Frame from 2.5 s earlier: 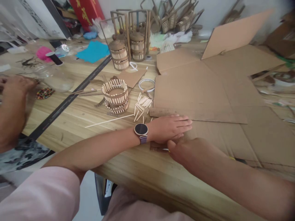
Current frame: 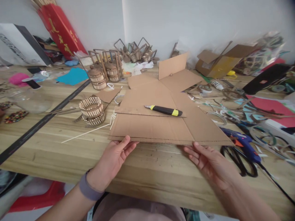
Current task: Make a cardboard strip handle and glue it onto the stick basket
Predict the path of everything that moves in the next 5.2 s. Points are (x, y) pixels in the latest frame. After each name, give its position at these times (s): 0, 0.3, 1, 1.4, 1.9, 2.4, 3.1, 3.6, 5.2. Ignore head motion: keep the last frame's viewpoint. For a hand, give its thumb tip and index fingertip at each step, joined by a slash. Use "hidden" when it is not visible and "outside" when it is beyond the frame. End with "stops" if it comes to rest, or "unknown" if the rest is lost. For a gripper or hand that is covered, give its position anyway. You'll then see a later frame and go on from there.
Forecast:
yellow and black utility knife: (164, 110) (164, 110) (164, 110) (164, 110) (164, 110) (164, 110) (153, 114) (162, 107) (233, 163)
large flattened cardboard box: (159, 106) (158, 105) (158, 106) (158, 107) (157, 107) (156, 107) (153, 107) stops
left hand: (132, 136)/(130, 136) (131, 136)/(128, 139) (144, 159)/(141, 167) (154, 144)/(154, 128) (149, 137)/(154, 129) (146, 138)/(153, 132) (141, 146)/(148, 140) (141, 147)/(149, 140) (133, 145)/(147, 140)
right hand: (191, 144)/(194, 147) (193, 144)/(193, 148) (193, 144)/(190, 149) (191, 144)/(189, 149) (189, 142)/(187, 146) (187, 137)/(186, 146) (160, 121)/(159, 117) (166, 110)/(162, 113) (221, 167)/(220, 156)

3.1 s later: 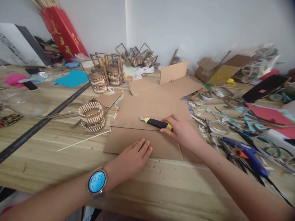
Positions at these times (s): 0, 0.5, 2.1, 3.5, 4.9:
yellow and black utility knife: (158, 123) (167, 116) (248, 184) (207, 143) (235, 173)
left hand: (143, 156)/(150, 149) (143, 157)/(151, 149) (134, 154)/(149, 149) (140, 161)/(148, 158) (134, 158)/(144, 152)
right hand: (162, 129)/(161, 124) (169, 118)/(165, 120) (231, 184)/(226, 169) (201, 157)/(200, 146) (234, 183)/(222, 167)

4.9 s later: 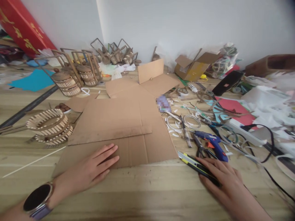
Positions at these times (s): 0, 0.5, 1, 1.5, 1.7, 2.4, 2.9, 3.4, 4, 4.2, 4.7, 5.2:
yellow and black utility knife: (198, 167) (201, 170) (200, 173) (195, 172) (193, 172) (192, 173) (189, 170) (190, 167) (188, 168) (189, 166) (186, 167) (186, 169)
left hand: (108, 166)/(119, 158) (118, 167)/(119, 157) (161, 169)/(169, 152) (161, 162)/(169, 149) (162, 162)/(169, 149) (166, 155)/(172, 145) (162, 147)/(167, 140) (143, 155)/(152, 145) (146, 154)/(153, 144) (149, 154)/(156, 143) (149, 152)/(156, 142) (134, 154)/(143, 143)
right hand: (201, 173)/(194, 159) (207, 179)/(200, 162) (205, 180)/(197, 165) (200, 180)/(195, 165) (195, 177)/(192, 162) (193, 178)/(190, 163) (189, 174)/(186, 162) (190, 171)/(188, 160) (187, 172)/(184, 160) (188, 169)/(186, 158) (185, 173)/(183, 161) (185, 172)/(183, 160)

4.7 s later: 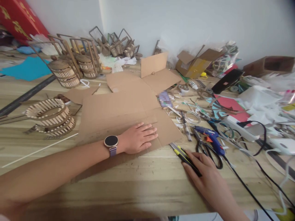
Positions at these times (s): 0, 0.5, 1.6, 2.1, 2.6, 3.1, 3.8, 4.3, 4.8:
yellow and black utility knife: (186, 159) (186, 161) (178, 161) (173, 164) (169, 168) (173, 166) (166, 172) (160, 173) (155, 178)
left hand: (151, 145)/(157, 136) (137, 147)/(146, 136) (129, 149)/(137, 138) (129, 148)/(137, 138) (123, 149)/(132, 137) (108, 160)/(120, 145) (111, 158)/(121, 145) stops
right hand: (185, 165)/(183, 153) (185, 164)/(184, 153) (177, 163)/(174, 151) (174, 169)/(172, 156) (169, 173)/(167, 158) (171, 170)/(170, 156) (165, 176)/(163, 161) (160, 180)/(158, 164) (156, 185)/(154, 166)

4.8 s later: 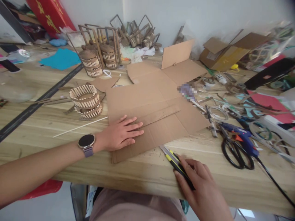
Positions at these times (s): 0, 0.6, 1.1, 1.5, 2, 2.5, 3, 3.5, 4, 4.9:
yellow and black utility knife: (177, 166) (172, 166) (157, 172) (155, 175) (163, 175) (165, 174) (166, 172) (171, 173) (173, 173) (174, 172)
left hand: (135, 141)/(143, 133) (135, 141)/(143, 133) (134, 136)/(142, 129) (132, 133)/(140, 129) (131, 133)/(140, 126) (106, 136)/(106, 126) (117, 160)/(112, 137) (121, 159)/(115, 136) (125, 157)/(117, 135) (125, 157)/(124, 141)
right hand: (177, 173)/(176, 156) (173, 174)/(171, 157) (157, 177)/(154, 159) (156, 181)/(150, 161) (163, 183)/(159, 163) (166, 182)/(163, 163) (167, 182)/(164, 162) (173, 182)/(168, 162) (173, 181)/(168, 161) (174, 179)/(169, 162)

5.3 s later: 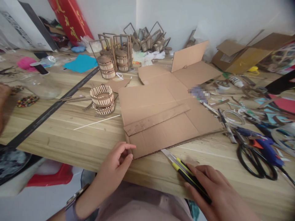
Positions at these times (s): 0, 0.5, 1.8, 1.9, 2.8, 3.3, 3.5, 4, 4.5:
yellow and black utility knife: (186, 175) (186, 177) (186, 178) (185, 176) (185, 172) (185, 175) (183, 176) (167, 176) (165, 178)
left hand: (131, 153)/(135, 149) (130, 157)/(136, 152) (131, 161)/(137, 156) (131, 159)/(136, 154) (133, 157)/(134, 160) (133, 160)/(135, 153) (132, 162)/(135, 152) (130, 151)/(136, 155) (142, 139)/(151, 132)
right hand: (187, 181)/(182, 165) (188, 184)/(182, 167) (186, 187)/(182, 177) (184, 185)/(180, 174) (186, 180)/(181, 175) (185, 181)/(182, 176) (184, 183)/(179, 177) (166, 181)/(163, 166) (166, 184)/(164, 163)

